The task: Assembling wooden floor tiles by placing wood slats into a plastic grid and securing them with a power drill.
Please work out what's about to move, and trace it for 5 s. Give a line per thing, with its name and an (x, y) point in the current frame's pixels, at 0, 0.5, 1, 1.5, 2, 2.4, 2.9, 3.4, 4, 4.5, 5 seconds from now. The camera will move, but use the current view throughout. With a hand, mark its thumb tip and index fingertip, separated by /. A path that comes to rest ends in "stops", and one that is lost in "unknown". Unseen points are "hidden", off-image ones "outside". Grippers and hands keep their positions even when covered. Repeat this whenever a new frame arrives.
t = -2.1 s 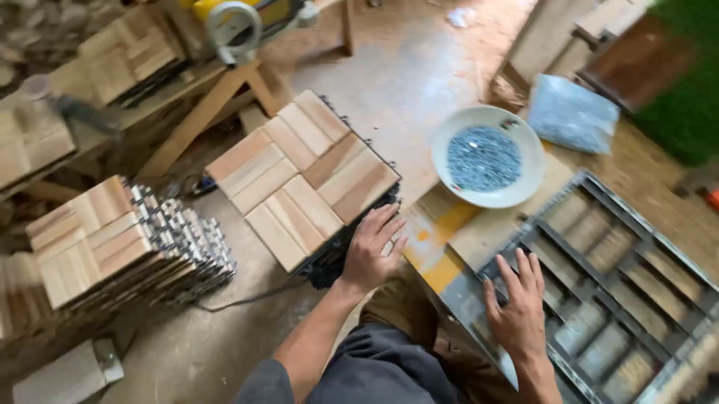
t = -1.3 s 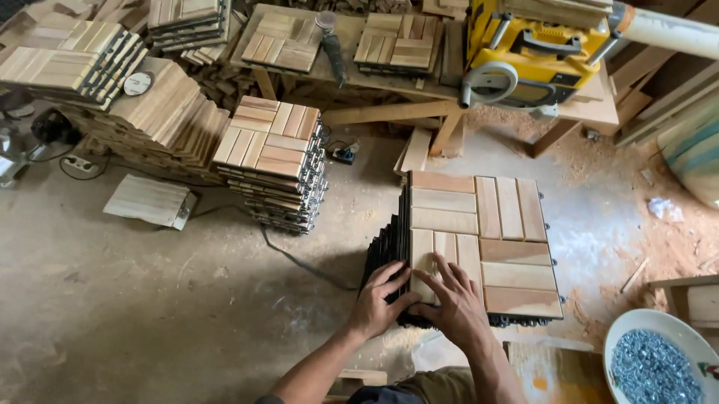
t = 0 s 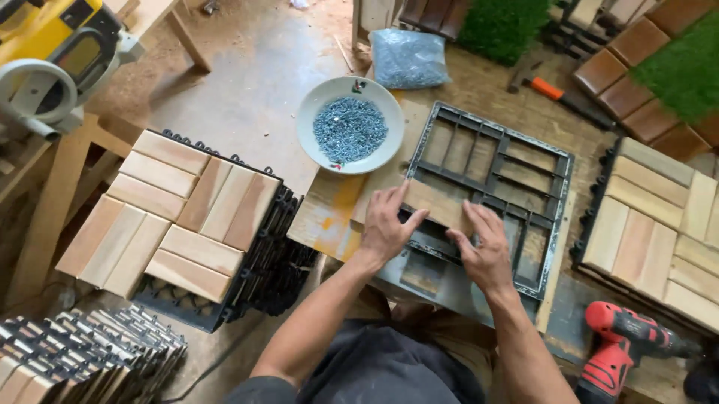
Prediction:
pale wooden slat: (436, 205) (447, 185) (447, 182) (453, 186) stops
pink-streaked wooden slat: (187, 275) (187, 275) (187, 275) (187, 275) (191, 270) (376, 212) (442, 206) (450, 207) stops
grainy light wooden slat: (201, 250) (201, 250) (201, 250) (201, 250) (201, 250) (201, 250) (201, 250) (201, 250) (201, 250) (196, 238) (350, 239)
left hand: (428, 213)/(408, 179) (435, 190)/(424, 175) (435, 205)/(427, 179) (166, 301)/(148, 283) (183, 279)/(148, 266) (365, 212)/(340, 189) (435, 217)/(411, 188) (447, 214)/(432, 182) (322, 244)/(323, 224) (196, 272)/(171, 255) (333, 221)/(313, 203)
right hand: (447, 231)/(465, 202) (464, 205)/(464, 187) (463, 201)/(465, 187) (199, 307)/(203, 259) (219, 273)/(219, 266) (389, 236)/(403, 206) (456, 227)/(469, 209) (448, 226)/(465, 205) (347, 237)/(348, 208) (212, 256)/(218, 246) (360, 265)/(367, 223)

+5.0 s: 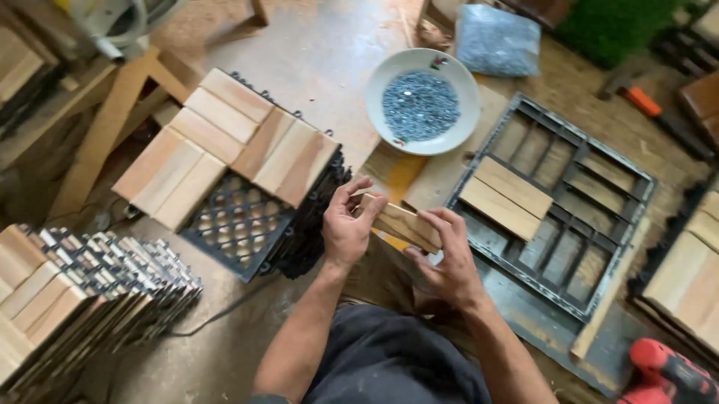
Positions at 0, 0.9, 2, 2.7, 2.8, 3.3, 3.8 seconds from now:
grainy light wooden slat: (399, 222) (501, 228) (501, 228) (495, 235) (494, 232) (475, 220) (475, 220)
left hand: (384, 200)/(367, 178) (479, 212)/(481, 196) (482, 264)/(494, 218) (486, 272)/(498, 196) (486, 268)/(499, 196) (385, 237)/(387, 215) (322, 220)/(280, 202)
right hand: (404, 250)/(421, 210) (495, 252)/(520, 238) (509, 243)/(539, 216) (506, 232)/(527, 216) (504, 223)/(523, 211) (398, 223)/(399, 197) (296, 168)/(313, 132)

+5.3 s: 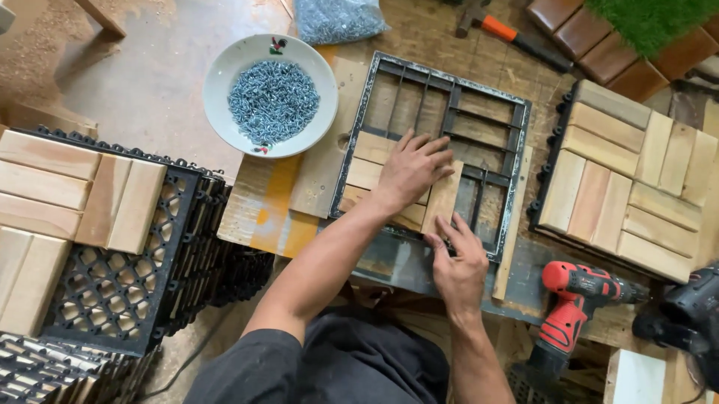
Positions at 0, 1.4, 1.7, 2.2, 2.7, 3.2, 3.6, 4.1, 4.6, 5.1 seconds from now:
brown and tan wooden slat: (443, 199) (437, 215) (429, 205) stops
cream and brown wooden slat: (137, 206) (137, 206) (137, 206) (137, 206) (147, 228) (384, 199) (467, 203) stops
left hand: (456, 170)/(456, 152) (449, 198)/(412, 135) (427, 236)/(413, 173) (170, 251)/(89, 255) (135, 256)/(77, 262) (362, 169)/(352, 152) (474, 181)/(476, 165) (473, 195)/(476, 164) (441, 247)/(449, 207) (396, 255)/(393, 220)
right hand: (426, 234)/(439, 217) (440, 113)/(464, 88) (416, 146)/(443, 121) (151, 216)/(143, 166) (187, 218)/(181, 188) (386, 245)/(413, 202) (444, 242)/(468, 226) (449, 238)/(464, 220) (519, 154)/(547, 123) (398, 181)/(434, 150)

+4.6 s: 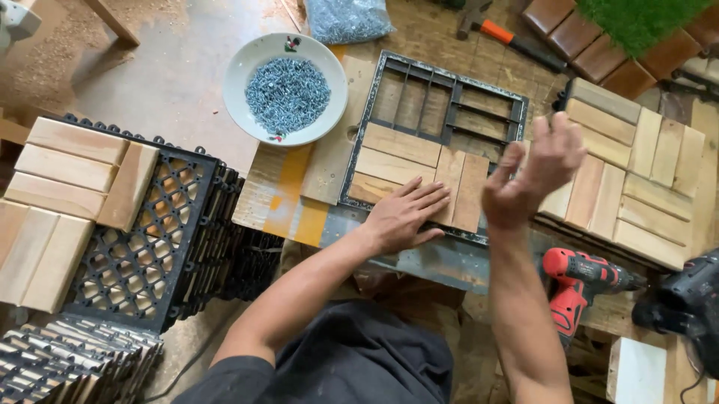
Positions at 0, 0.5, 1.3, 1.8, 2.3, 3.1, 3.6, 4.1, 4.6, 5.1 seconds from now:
two-tone wooden slat: (128, 186) (128, 186) (122, 190) (274, 174) (504, 185) (494, 206) stops
beige wooden slat: (57, 264) (57, 264) (57, 264) (57, 264) (57, 264) (57, 264) (57, 264) (57, 264) (49, 246) (236, 227)
left hand: (444, 236)/(452, 198) (402, 241)/(399, 208) (149, 235)/(98, 233) (271, 209)/(248, 203) (468, 197)/(479, 181) (496, 179)/(495, 138) (418, 251)/(424, 209) (111, 237)/(20, 246) (50, 267)/(49, 267) (222, 230)/(219, 218)
right hand: (517, 143)/(542, 113) (404, 174)/(437, 145) (141, 194)/(135, 148) (266, 181)/(308, 124) (482, 193)/(508, 179) (539, 177)/(575, 151) (453, 176)/(490, 153) (166, 218)/(140, 187) (124, 254)/(93, 224) (250, 240)/(217, 206)

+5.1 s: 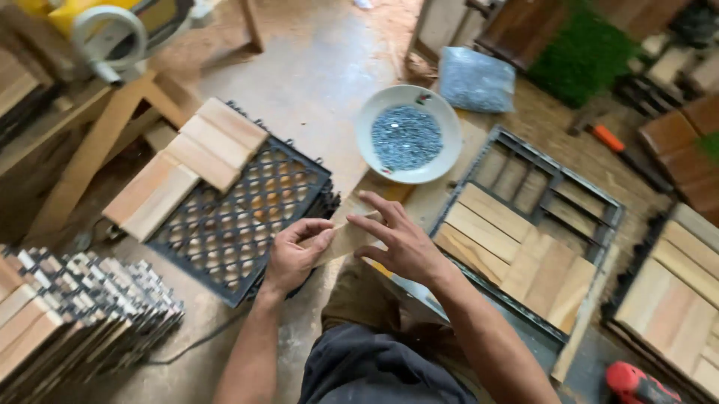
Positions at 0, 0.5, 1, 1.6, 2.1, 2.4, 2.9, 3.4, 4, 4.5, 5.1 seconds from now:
beige wooden slat: (347, 237) (563, 198) (542, 181) (536, 189) stops
pale greyish wooden slat: (161, 203) (161, 203) (161, 203) (161, 203) (161, 203) (166, 199) (190, 241) (406, 201) (526, 168) (523, 170) (517, 173)
left hand: (334, 235)/(333, 224) (513, 216)/(529, 193) (534, 200)/(535, 181) (508, 222)/(516, 206) (263, 198)/(250, 185) (171, 221)/(142, 213) (174, 256)/(174, 258) (341, 227)/(330, 208) (523, 172)/(521, 152) (536, 166)/(532, 147) (523, 198)/(524, 183)
right hand: (356, 251)/(346, 214) (559, 208)/(590, 203) (516, 224)/(533, 206) (506, 238)/(530, 210) (444, 231)/(440, 227) (274, 241)/(257, 230) (224, 248)/(189, 217) (409, 227)/(427, 195) (504, 205)/(528, 177) (498, 195)/(515, 177) (497, 205)/(521, 188)

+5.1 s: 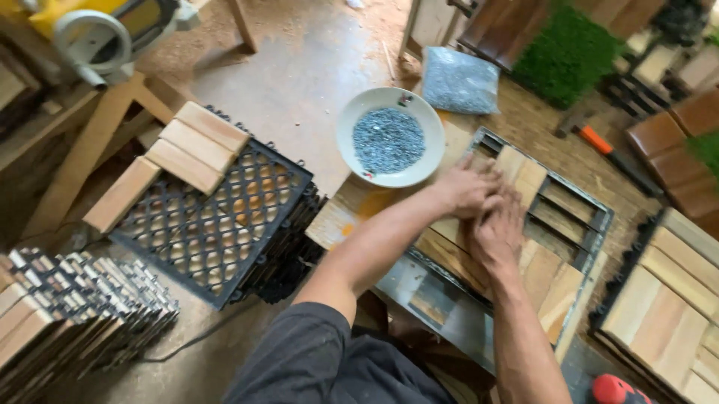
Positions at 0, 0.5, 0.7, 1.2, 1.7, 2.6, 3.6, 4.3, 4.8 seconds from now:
reddish-brown wooden slat: (121, 194) (121, 194) (119, 182) (244, 222) (471, 173) (478, 163) (460, 165) stops
pinkish wooden slat: (184, 166) (184, 166) (184, 166) (184, 166) (184, 166) (184, 166) (184, 166) (205, 182) (384, 201)
left hand: (504, 200)/(507, 185) (203, 182)/(182, 168) (146, 197)/(105, 181) (225, 227)/(231, 224) (433, 203)/(427, 165) (481, 159)/(492, 144) (228, 166)/(223, 150) (169, 174)/(160, 168) (378, 181)/(367, 154)
right hand: (479, 208)/(503, 191) (374, 272)/(393, 233) (311, 284)/(308, 242) (284, 260)/(270, 229) (451, 198)/(476, 181) (456, 188)/(458, 179) (295, 225)/(293, 224) (236, 203)/(221, 183) (364, 229)/(400, 192)

